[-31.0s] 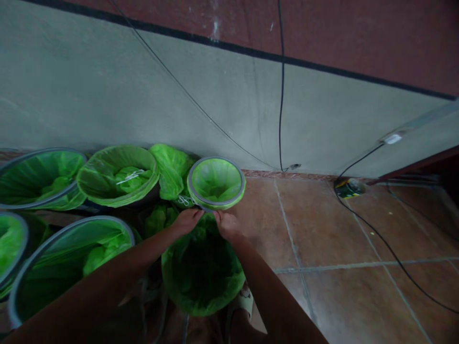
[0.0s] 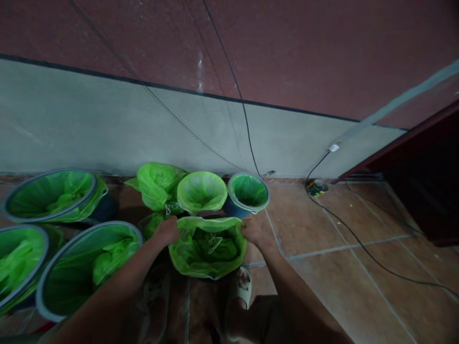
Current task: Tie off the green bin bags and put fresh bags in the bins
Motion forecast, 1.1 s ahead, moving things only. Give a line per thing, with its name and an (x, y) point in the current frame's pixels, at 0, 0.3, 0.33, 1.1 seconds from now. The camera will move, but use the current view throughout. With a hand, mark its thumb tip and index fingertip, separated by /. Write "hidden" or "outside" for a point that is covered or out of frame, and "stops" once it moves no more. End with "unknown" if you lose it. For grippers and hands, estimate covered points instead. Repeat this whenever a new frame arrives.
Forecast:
green bag holding white scraps: (208, 247) (211, 247) (211, 247) (220, 234)
left hand: (181, 230)/(178, 227) (188, 221)/(194, 221) (188, 221)/(194, 220) (171, 194)/(170, 190)

